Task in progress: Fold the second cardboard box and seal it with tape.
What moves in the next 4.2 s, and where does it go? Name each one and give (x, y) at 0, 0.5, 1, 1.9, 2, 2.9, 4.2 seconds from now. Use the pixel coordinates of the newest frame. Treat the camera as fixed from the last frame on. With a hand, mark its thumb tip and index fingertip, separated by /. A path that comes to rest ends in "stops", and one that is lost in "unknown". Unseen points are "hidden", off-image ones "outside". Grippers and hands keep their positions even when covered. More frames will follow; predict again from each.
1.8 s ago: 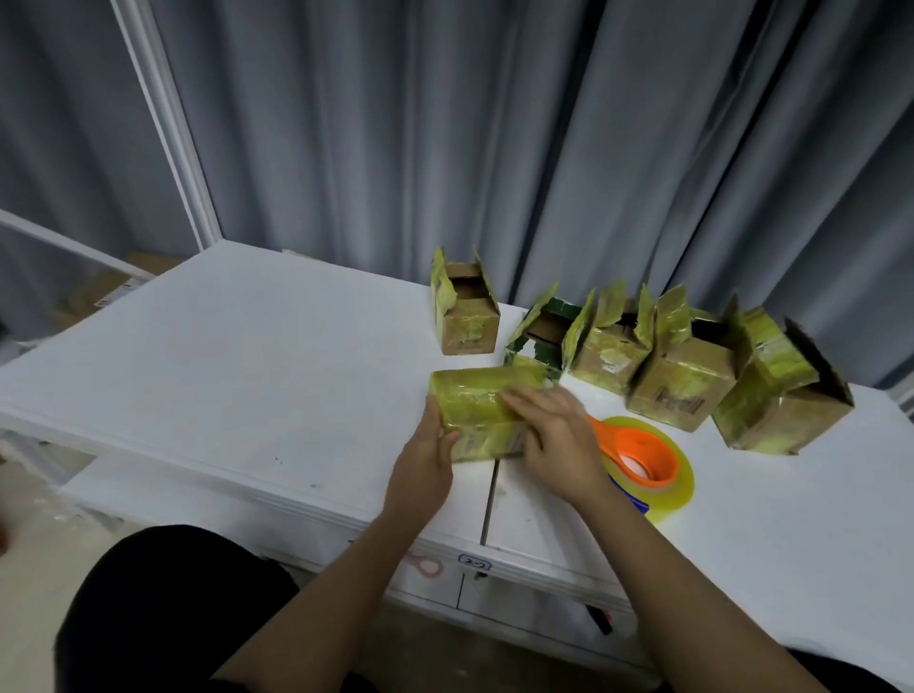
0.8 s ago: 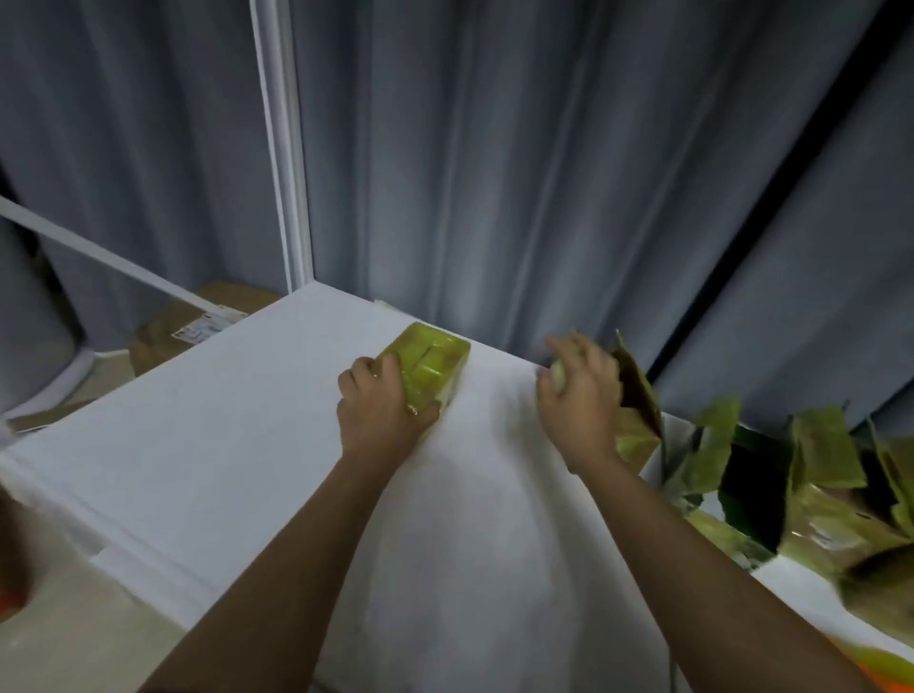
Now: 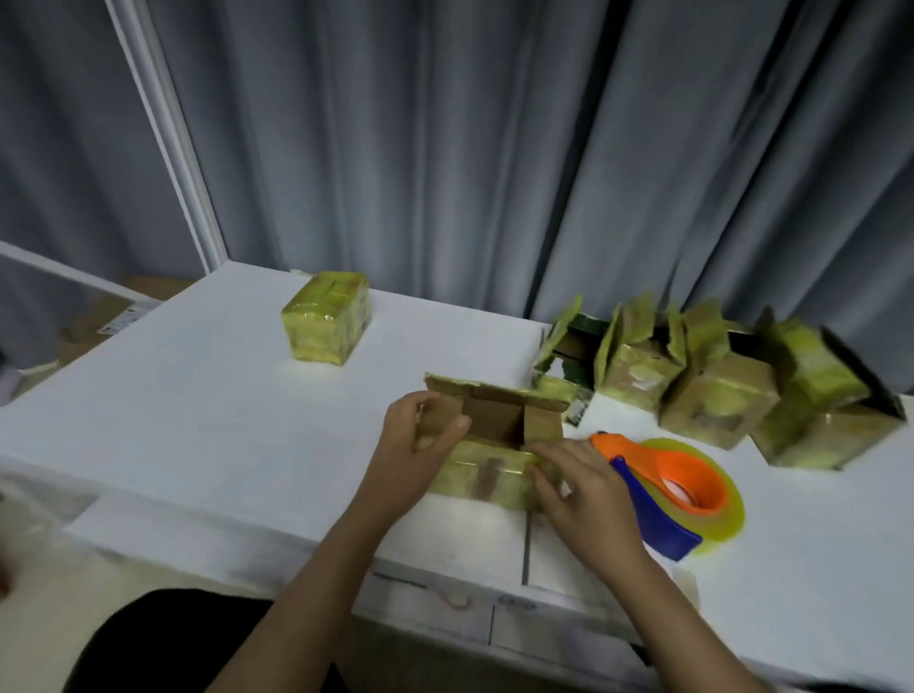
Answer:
oblong yellow-brown cardboard box: (491, 446) (532, 475) (531, 474) (541, 478) (541, 478) (534, 484) (534, 484)
blue and orange tape dispenser: (668, 490) (668, 490) (668, 490) (658, 489) (657, 489) (672, 436) (641, 407)
left hand: (461, 420)/(444, 395) (489, 464)/(462, 412) (554, 457)/(530, 403) (587, 500)/(540, 415) (589, 500)/(540, 415) (677, 398)/(674, 361) (570, 357)/(582, 364)
right hand: (536, 471)/(525, 453) (593, 463)/(606, 416) (591, 481)/(571, 456) (609, 503)/(646, 441) (612, 509)/(642, 442) (692, 481)/(696, 385) (648, 445)/(649, 371)

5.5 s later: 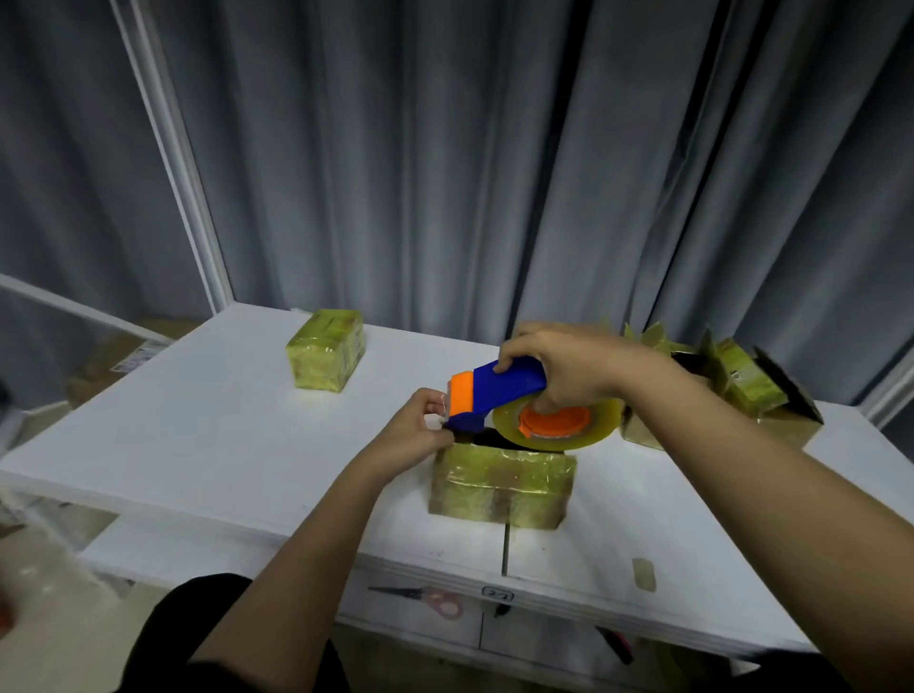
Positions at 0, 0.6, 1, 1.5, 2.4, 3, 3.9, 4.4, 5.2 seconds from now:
blue and orange tape dispenser: (533, 404) (504, 415) (507, 409) (511, 392) (572, 374) (543, 440) (554, 432) (551, 423) (536, 433)
left hand: (450, 437)/(451, 409) (453, 465)/(438, 436) (426, 447)/(443, 441) (431, 395)/(447, 400) (417, 299)/(425, 313) (388, 392)/(395, 407) (468, 462)/(444, 411) (458, 459)/(437, 413) (412, 456)/(408, 463)
right hand: (531, 410)/(495, 368) (498, 415)/(465, 393) (495, 408)/(463, 385) (505, 396)/(472, 355) (574, 397)/(554, 321) (528, 441)/(484, 402) (543, 433)/(502, 398) (542, 430)/(496, 402) (532, 438)/(484, 419)

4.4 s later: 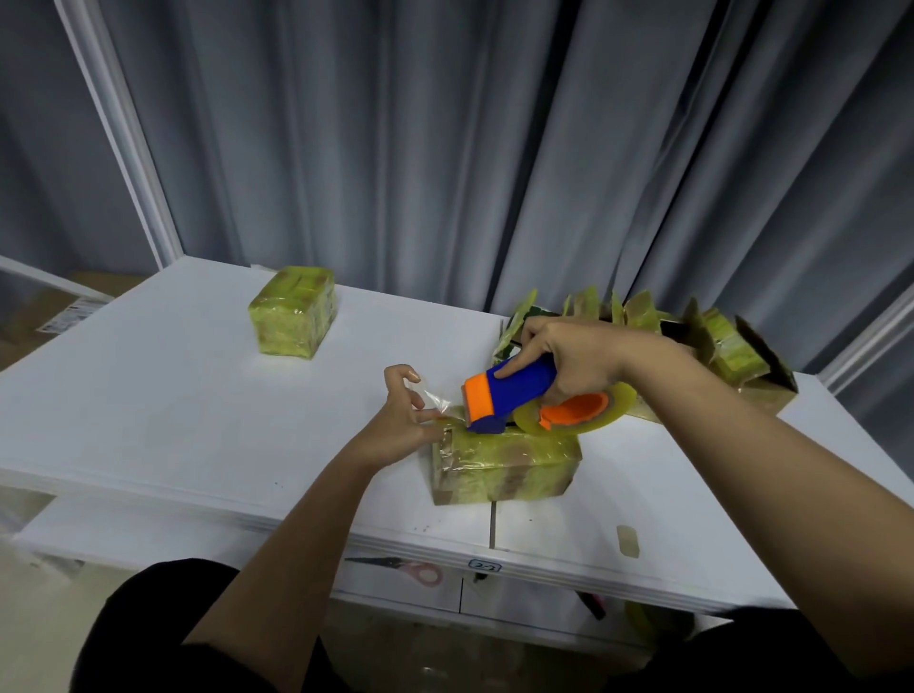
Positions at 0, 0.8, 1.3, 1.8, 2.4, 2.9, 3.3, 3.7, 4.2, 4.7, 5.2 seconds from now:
blue and orange tape dispenser: (548, 394) (531, 404) (530, 406) (522, 412) (521, 410) (526, 402) (530, 409) (536, 416) (532, 409) (569, 413) (597, 420)
left hand: (446, 430)/(424, 382) (397, 429)/(393, 436) (395, 444)/(397, 453) (432, 464)/(419, 473) (499, 472)/(424, 400) (479, 472)/(463, 403) (471, 473)/(469, 403) (474, 468)/(486, 413) (473, 478)/(480, 409) (477, 475)/(478, 400) (477, 477)/(475, 397)
right hand: (539, 402)/(490, 371) (527, 409)/(476, 389) (523, 412)/(473, 391) (515, 411)/(465, 398) (516, 408)/(468, 380) (528, 402)/(477, 371) (535, 402)/(483, 372) (543, 419)/(501, 368) (546, 427)/(503, 369) (588, 435)/(536, 372) (620, 440)/(574, 368)

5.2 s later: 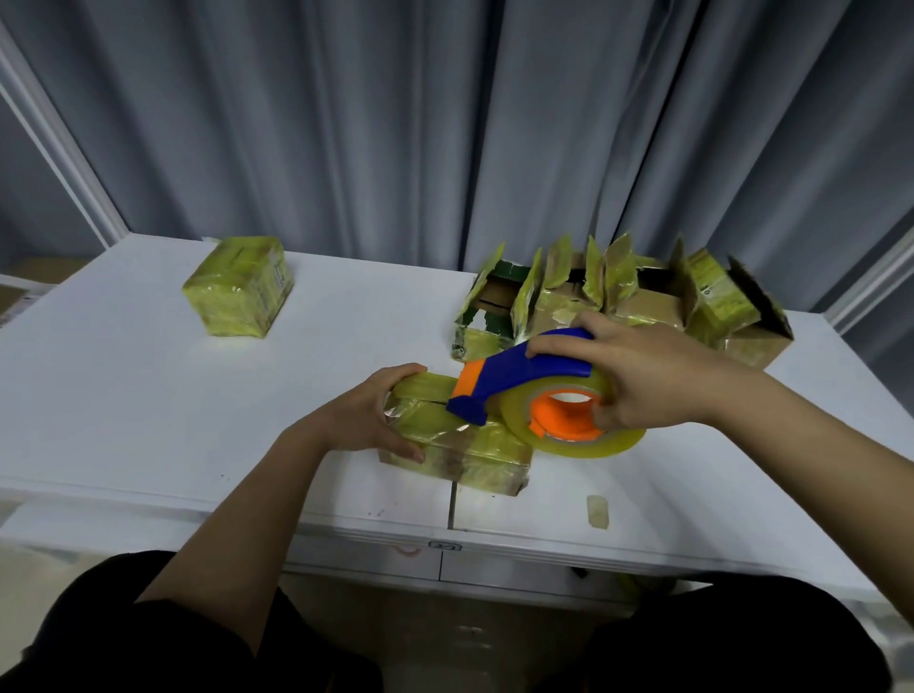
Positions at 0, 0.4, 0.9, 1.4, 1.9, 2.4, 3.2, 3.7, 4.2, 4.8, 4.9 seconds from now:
oblong yellow-brown cardboard box: (454, 436) (456, 437) (453, 439) (454, 438) (456, 436) (459, 437) (436, 427) (443, 425) (444, 422) (405, 419) (384, 416)
blue and orange tape dispenser: (547, 396) (551, 408) (553, 411) (559, 413) (581, 434) (589, 433) (549, 460) (569, 494) (602, 507) (588, 456) (562, 450)
left hand: (426, 461)/(429, 371) (426, 458)/(431, 379) (429, 459)/(430, 380) (427, 457)/(429, 377) (424, 457)/(427, 379) (427, 458)/(430, 360) (462, 373)/(475, 367) (485, 389)/(469, 376) (488, 397)/(468, 373) (441, 383)/(422, 373) (418, 376)/(401, 372)
right hand: (574, 416)/(518, 338) (545, 407)/(520, 360) (535, 423)/(513, 369) (567, 407)/(508, 351) (593, 431)/(530, 364) (583, 422)/(523, 369) (543, 420)/(520, 391) (551, 442)/(539, 403) (577, 452)/(556, 422) (566, 423)/(540, 397) (543, 418)/(517, 388)

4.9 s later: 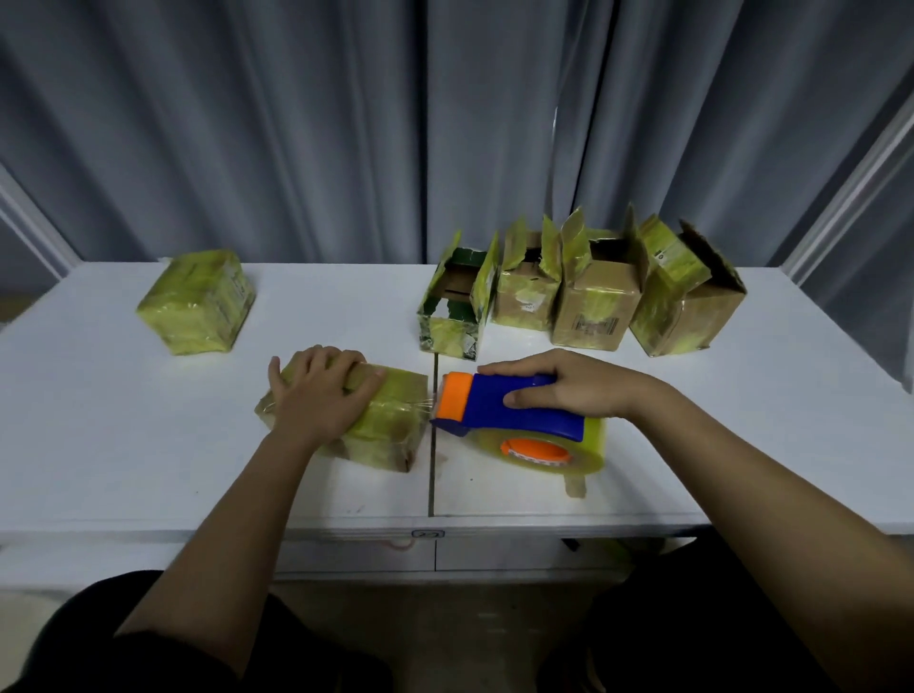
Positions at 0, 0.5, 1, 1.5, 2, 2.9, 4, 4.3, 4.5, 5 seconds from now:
oblong yellow-brown cardboard box: (350, 413) (337, 413) (336, 413) (329, 411) (331, 409) (385, 378) stops
blue and orange tape dispenser: (523, 423) (522, 414) (489, 421) (471, 414) (504, 406) (483, 387) (456, 402) (422, 377) (407, 384) (418, 388)
left hand: (380, 370)/(365, 368) (374, 373)/(353, 365) (378, 375)/(354, 360) (395, 376)/(377, 362) (421, 398)/(378, 348) (382, 349)/(399, 350) (313, 380)/(321, 383) (302, 388)/(305, 397) (320, 387)/(310, 416) (336, 447)/(337, 411)
right hand: (501, 394)/(474, 369) (499, 383)/(474, 364) (432, 390)/(434, 384) (432, 401)/(432, 396) (472, 370)/(465, 350) (483, 373)/(472, 351) (397, 376)/(419, 375) (347, 362)/(403, 353) (338, 372)/(383, 354) (347, 368)/(398, 361)

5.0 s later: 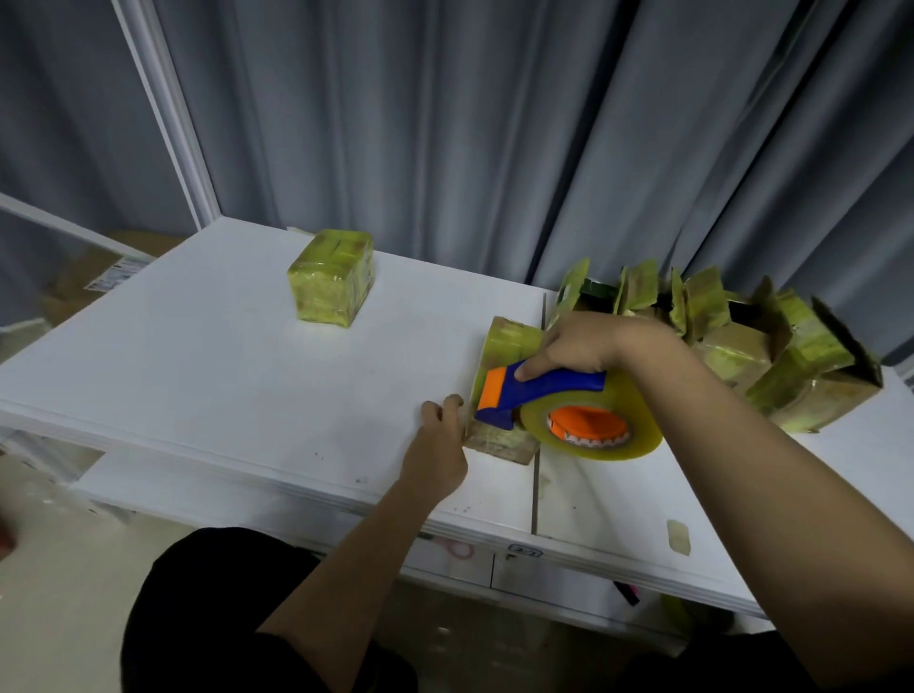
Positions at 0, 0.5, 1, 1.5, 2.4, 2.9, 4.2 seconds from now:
blue and orange tape dispenser: (568, 407) (573, 399) (578, 400) (646, 421) (633, 441) (657, 457) (699, 474)
left hand: (449, 443)/(455, 408) (507, 446)/(495, 362) (512, 444)/(493, 360) (509, 436)/(502, 370) (534, 450)/(519, 360) stops
right hand: (508, 373)/(546, 377) (536, 373)/(539, 359) (533, 365)/(526, 364) (604, 376)/(595, 374) (598, 408)/(601, 417) (606, 419)/(629, 426) (668, 430)/(673, 446)

